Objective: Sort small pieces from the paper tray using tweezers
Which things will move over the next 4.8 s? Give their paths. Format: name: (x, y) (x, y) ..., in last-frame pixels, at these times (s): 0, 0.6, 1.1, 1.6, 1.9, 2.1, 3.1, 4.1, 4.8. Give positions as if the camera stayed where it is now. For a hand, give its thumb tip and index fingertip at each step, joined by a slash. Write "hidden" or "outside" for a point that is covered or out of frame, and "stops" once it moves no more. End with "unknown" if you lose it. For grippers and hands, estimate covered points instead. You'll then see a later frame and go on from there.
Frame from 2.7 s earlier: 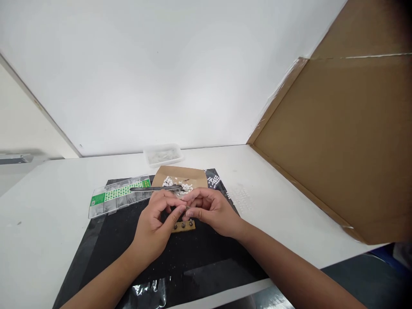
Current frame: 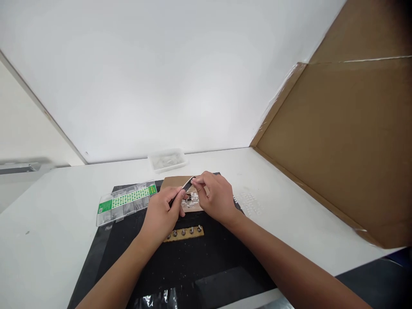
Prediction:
left hand: (184, 191)/(188, 201) (186, 193)/(189, 210) (185, 194)/(188, 209) (184, 193)/(186, 209) (183, 192)/(188, 200) (183, 193)/(190, 192) (187, 197)/(190, 183) (185, 198)/(189, 192) (182, 199)/(189, 189)
right hand: (195, 181)/(197, 186) (195, 186)/(198, 193) (195, 185)/(199, 195) (194, 186)/(198, 195) (191, 185)/(194, 190) (194, 187)/(194, 187) (199, 187)/(197, 186) (198, 185)/(201, 192) (196, 188)/(198, 195)

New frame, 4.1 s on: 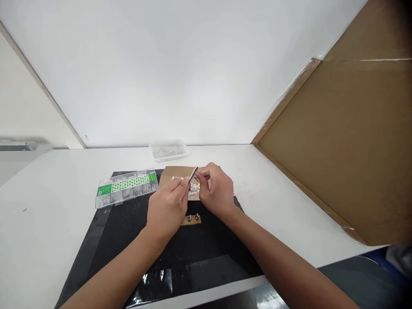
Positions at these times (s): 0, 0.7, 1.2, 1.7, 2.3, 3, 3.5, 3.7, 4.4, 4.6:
black nail file: (190, 179) (189, 178) (189, 179) (189, 179) (191, 176) (191, 180) (190, 179) (189, 180) (179, 180) (175, 181)
clear artificial nail tip: (196, 173) (194, 176) (192, 180) (193, 179) (197, 171) (196, 174) (195, 171) (191, 181) (196, 177) (193, 180)
left hand: (186, 186)/(190, 181) (182, 187)/(190, 178) (183, 187)/(189, 179) (184, 188)/(190, 181) (185, 188)/(190, 180) (189, 186)/(192, 186) (189, 187)/(192, 189) (189, 186)/(192, 188) (180, 179)/(183, 171) (190, 182)/(194, 182)

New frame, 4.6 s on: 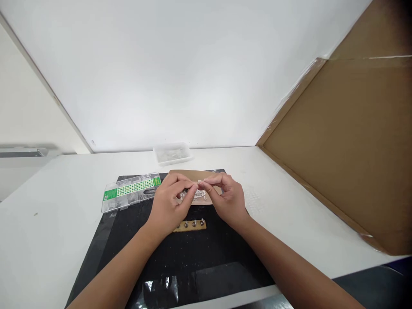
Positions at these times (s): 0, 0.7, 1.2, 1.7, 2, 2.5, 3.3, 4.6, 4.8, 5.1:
black nail file: (180, 184) (168, 188) stops
clear artificial nail tip: (198, 184) (202, 191) (197, 196) (186, 198) (174, 208) (175, 208) (170, 220) stops
left hand: (195, 186)/(199, 186) (201, 189)/(203, 190) (196, 197)/(195, 206) (164, 212)/(175, 207) (171, 226)/(173, 218) (170, 222)/(171, 223) (168, 226)/(172, 227) (161, 220)/(166, 218) (163, 225)/(167, 225) (166, 230)/(169, 228)
right hand: (202, 182)/(206, 185) (203, 190)/(208, 197) (192, 199)/(197, 189) (184, 210)/(186, 195) (176, 221)/(174, 209) (174, 222)/(174, 208) (168, 231)/(174, 216) (161, 234)/(174, 219) stops

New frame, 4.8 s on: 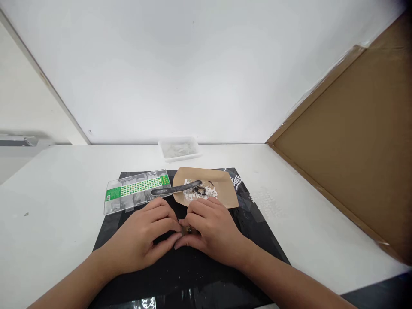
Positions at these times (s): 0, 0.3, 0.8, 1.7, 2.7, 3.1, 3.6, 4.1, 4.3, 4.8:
clear artificial nail tip: hidden hidden hidden hidden hidden (247, 173) (250, 171) (220, 195) (219, 200) (214, 200)
left hand: (176, 234)/(182, 234) (179, 239)/(184, 237) (183, 236)/(184, 236) (182, 236)/(186, 234) (178, 234)/(185, 232) (174, 228)/(177, 221) (176, 210)/(183, 210) (213, 202)/(225, 194) (212, 204)/(224, 204) (208, 202)/(211, 192)
right hand: (174, 242)/(187, 226) (175, 242)/(185, 225) (192, 223)/(197, 208) (269, 193)/(231, 184) (261, 169)/(256, 171) (250, 177)/(246, 175) (253, 173)/(250, 172) (223, 198)/(220, 197) (222, 202)/(219, 201) (216, 199)/(214, 202)

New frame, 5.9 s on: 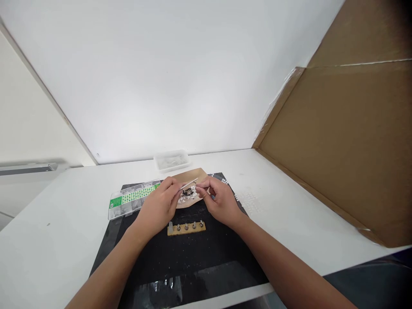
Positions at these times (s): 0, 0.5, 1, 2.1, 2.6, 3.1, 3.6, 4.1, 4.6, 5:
black nail file: (184, 186) (185, 189) (181, 189) (181, 194) (179, 194) (178, 193) (177, 190) (178, 189) (180, 187) (180, 185)
clear artificial nail tip: (196, 187) (195, 186) (190, 188) (191, 192) (188, 188) (183, 194) (181, 192) (182, 190) stops
left hand: (181, 191)/(187, 193) (184, 192)/(179, 214) (182, 192)/(178, 211) (184, 197)/(184, 208) (180, 193)/(172, 213) (179, 192)/(173, 208) (177, 190)/(174, 206) (177, 190)/(179, 201) (176, 192)/(179, 198) (173, 196)/(178, 191)
right hand: (197, 187)/(198, 191) (198, 187)/(197, 190) (193, 189)/(193, 190) (195, 193)/(196, 194) (189, 187)/(192, 191) (187, 190)/(190, 197) (186, 187)/(190, 196) (187, 185)/(190, 193) (186, 185)/(189, 192) (186, 185)/(188, 191)

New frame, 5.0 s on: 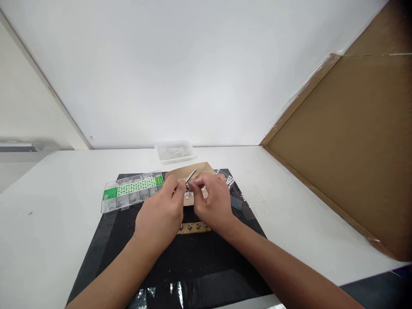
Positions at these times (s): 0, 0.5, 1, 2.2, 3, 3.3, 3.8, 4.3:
clear artificial nail tip: (189, 183) (192, 182) (191, 186) (198, 201) (182, 225) stops
left hand: (178, 193)/(184, 187) (174, 190)/(183, 179) (185, 185)/(189, 179) (192, 198)/(189, 198) (175, 188)/(184, 169) (176, 188)/(181, 172) (177, 190)/(181, 171) (178, 191)/(181, 172)
right hand: (194, 181)/(195, 188) (194, 181)/(195, 187) (195, 186)/(200, 190) (190, 207)/(195, 200) (176, 242)/(186, 221) (175, 241)/(186, 221) (176, 239)/(186, 221) (178, 243)/(185, 217)

